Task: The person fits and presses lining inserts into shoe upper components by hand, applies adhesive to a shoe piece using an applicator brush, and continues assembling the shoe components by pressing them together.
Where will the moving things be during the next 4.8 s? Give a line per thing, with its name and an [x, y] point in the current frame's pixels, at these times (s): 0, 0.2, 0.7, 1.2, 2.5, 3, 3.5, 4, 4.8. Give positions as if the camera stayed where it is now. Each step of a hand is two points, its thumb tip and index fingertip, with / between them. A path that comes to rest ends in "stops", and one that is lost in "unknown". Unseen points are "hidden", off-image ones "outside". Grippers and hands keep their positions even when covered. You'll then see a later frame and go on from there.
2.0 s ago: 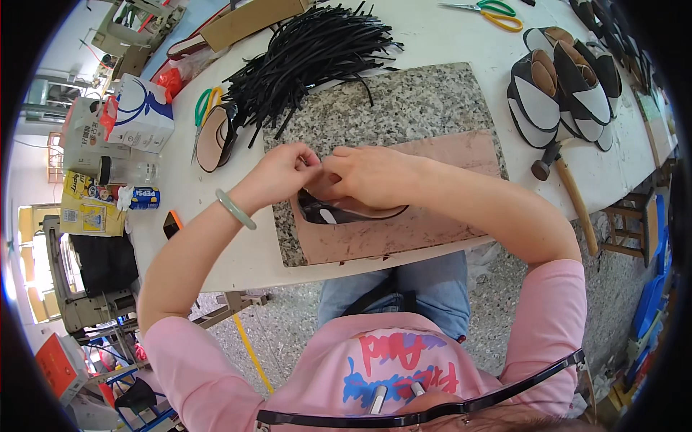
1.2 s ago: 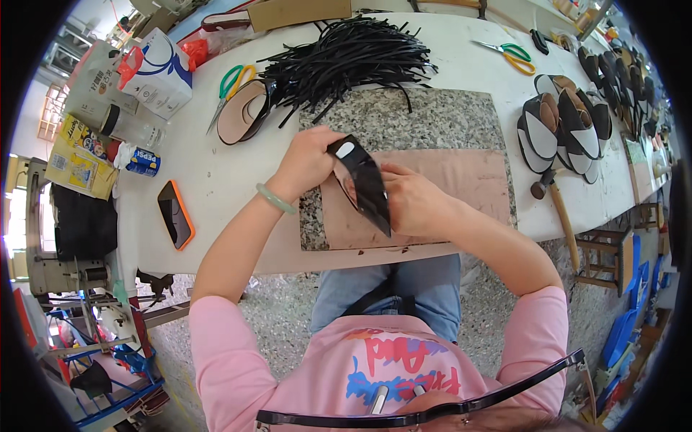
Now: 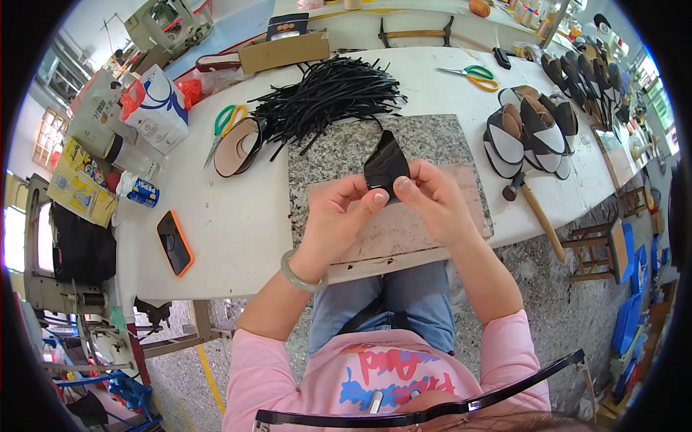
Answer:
black patent shoe upper with beige lining: [386, 167] [398, 176] [419, 181] [408, 179] [410, 186] [332, 207] [319, 223] [310, 217] [236, 146]
wooden-handled hammer: [533, 205] [533, 205] [533, 205] [542, 210] [454, 217] [426, 219] [393, 226] [371, 224] [551, 218]
left hand: [380, 193]/[382, 193] [392, 201]/[393, 194] [382, 201]/[389, 197] [397, 162]/[389, 155] [372, 212]/[374, 199] [340, 241]/[331, 215] [304, 236]/[287, 224] [283, 227]/[280, 230] [211, 149]/[187, 144]
right hand: [400, 179]/[391, 178] [415, 188]/[403, 194] [417, 208]/[422, 200] [526, 209]/[533, 187] [433, 220]/[413, 195] [405, 227]/[379, 204] [375, 234]/[344, 212] [361, 235]/[332, 215] [536, 189]/[546, 180]

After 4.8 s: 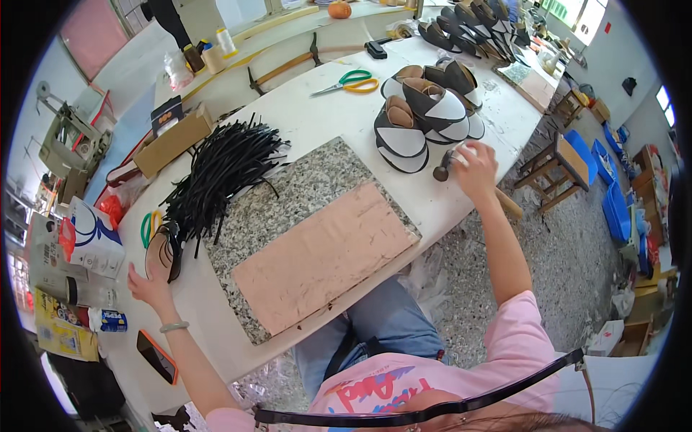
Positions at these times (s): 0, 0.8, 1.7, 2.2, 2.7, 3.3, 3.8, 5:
black and white shoe upper with beige lining: [399, 129] [335, 160] [324, 213] [339, 252] [300, 253] [296, 226] [291, 262] [292, 242]
black and white shoe upper with tan lining: [400, 156] [348, 188] [385, 157] stops
left hand: [148, 262]/[127, 265] [307, 168]/[321, 165] [285, 248]/[275, 237] [302, 263]/[299, 257] [266, 225]/[268, 231] [263, 253]/[277, 232] [257, 282]/[223, 247] [291, 276]/[282, 277]
right hand: [455, 163]/[461, 148] [339, 180]/[347, 142] [300, 268]/[293, 248] [306, 275]/[305, 258] [322, 250]/[311, 256] [316, 207]/[297, 208] [313, 287]/[311, 277] [312, 271]/[317, 261]

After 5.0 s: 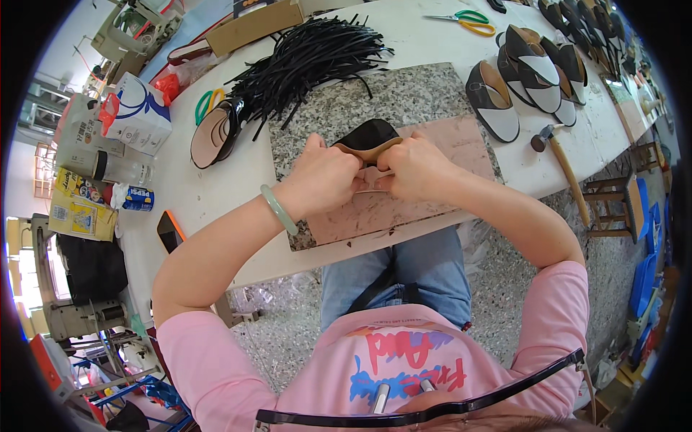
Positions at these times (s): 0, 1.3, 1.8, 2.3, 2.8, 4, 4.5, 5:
black and white shoe upper with beige lining: [367, 151] [362, 129] [356, 141] [351, 150] [343, 148] [320, 153] [368, 165] [383, 173]
left hand: [358, 185]/[347, 184] [348, 172]/[346, 175] [354, 175]/[344, 175] [337, 178]/[330, 177] [332, 180]/[330, 177] [315, 175]/[306, 172] [364, 173]/[355, 159] [372, 208]/[361, 195]
right hand: [382, 187]/[391, 179] [398, 187]/[398, 183] [393, 197]/[394, 194] [387, 197]/[388, 195] [367, 191]/[368, 188] [345, 192]/[346, 189] [394, 161]/[386, 162] [403, 185]/[400, 180]

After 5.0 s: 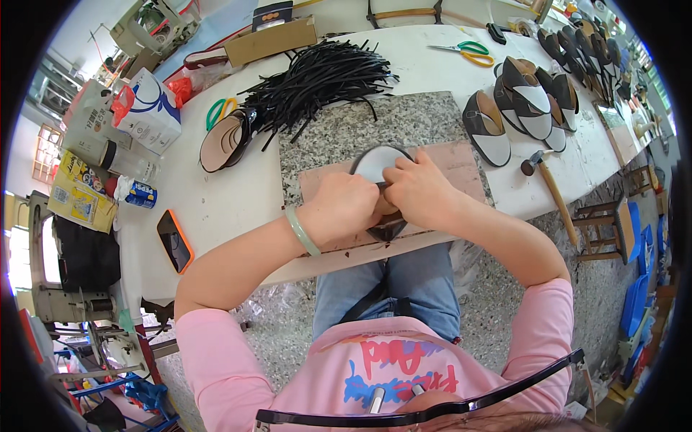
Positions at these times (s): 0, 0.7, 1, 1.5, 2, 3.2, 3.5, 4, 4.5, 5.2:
black and white shoe upper with beige lining: [382, 190] [386, 194] [390, 195] [398, 202] [395, 201] [372, 204] [369, 205] [362, 205] stops
left hand: [370, 222]/[360, 209] [365, 191]/[368, 180] [366, 195]/[370, 168] [393, 193]/[392, 184] [401, 189]/[387, 181] [368, 184]/[359, 180] [368, 183]/[359, 180] [351, 191]/[348, 186] [340, 192]/[339, 183] [333, 199]/[335, 171]
right hand: [399, 202]/[397, 198] [411, 190]/[414, 185] [404, 186]/[417, 178] [410, 202]/[425, 193] [414, 192]/[424, 184] [404, 223]/[390, 199] [398, 216]/[385, 191] [381, 217]/[374, 196] [369, 211]/[357, 193] [363, 213]/[356, 203]

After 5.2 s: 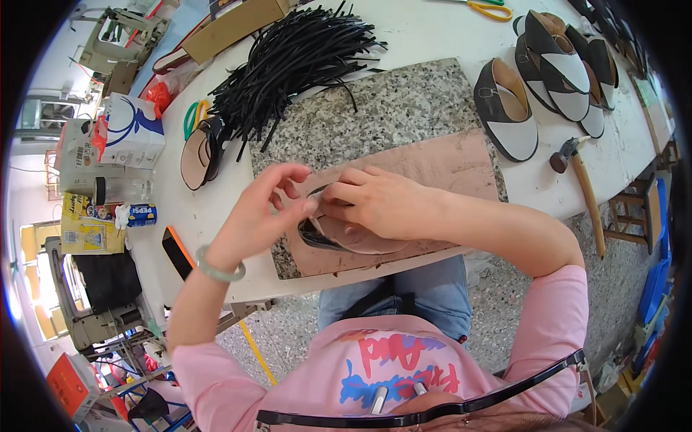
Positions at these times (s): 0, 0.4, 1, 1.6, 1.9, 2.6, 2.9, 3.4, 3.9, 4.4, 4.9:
black and white shoe upper with beige lining: [346, 225] [333, 213] [339, 182] [365, 197] [329, 235] [324, 214] [321, 203] [330, 231] [362, 194] [374, 187] [367, 213]
left hand: [310, 223]/[312, 185] [288, 209]/[297, 173] [291, 168]/[298, 150] [307, 185]/[303, 160] [289, 206]/[306, 198] [320, 252]/[327, 236] [314, 233]/[330, 233] [307, 248]/[326, 244] [317, 226]/[330, 207] [327, 203]/[322, 176] [333, 187]/[331, 174]
right hand: [350, 229]/[343, 215] [344, 228]/[343, 215] [330, 205]/[316, 184] [325, 171]/[313, 158] [328, 184]/[291, 190] [341, 239]/[333, 224] [324, 261]/[325, 239] [338, 262]/[334, 251] [327, 245]/[341, 230] [362, 240]/[341, 203] [394, 236]/[384, 222]

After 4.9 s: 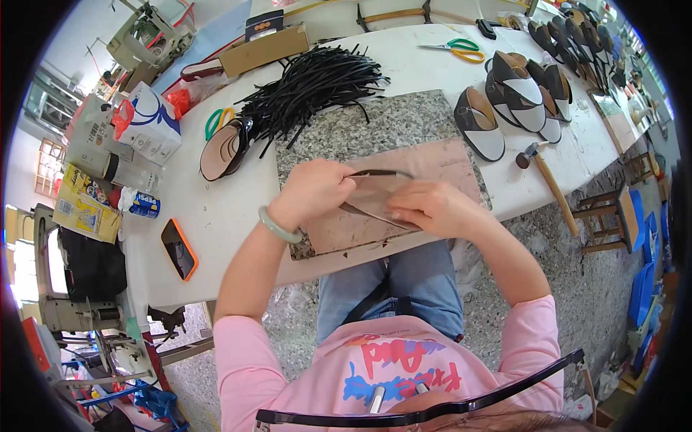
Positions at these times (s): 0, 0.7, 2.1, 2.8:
black and white shoe upper with beige lining: [376, 198] [380, 180] [390, 200] [375, 169]
left hand: [349, 177]/[344, 171] [340, 169]/[360, 142] [341, 188]/[350, 165] [369, 201]/[370, 190]
right hand: [400, 212]/[391, 202] [414, 200]/[384, 194] [405, 175]/[400, 161] [384, 185]/[385, 194]

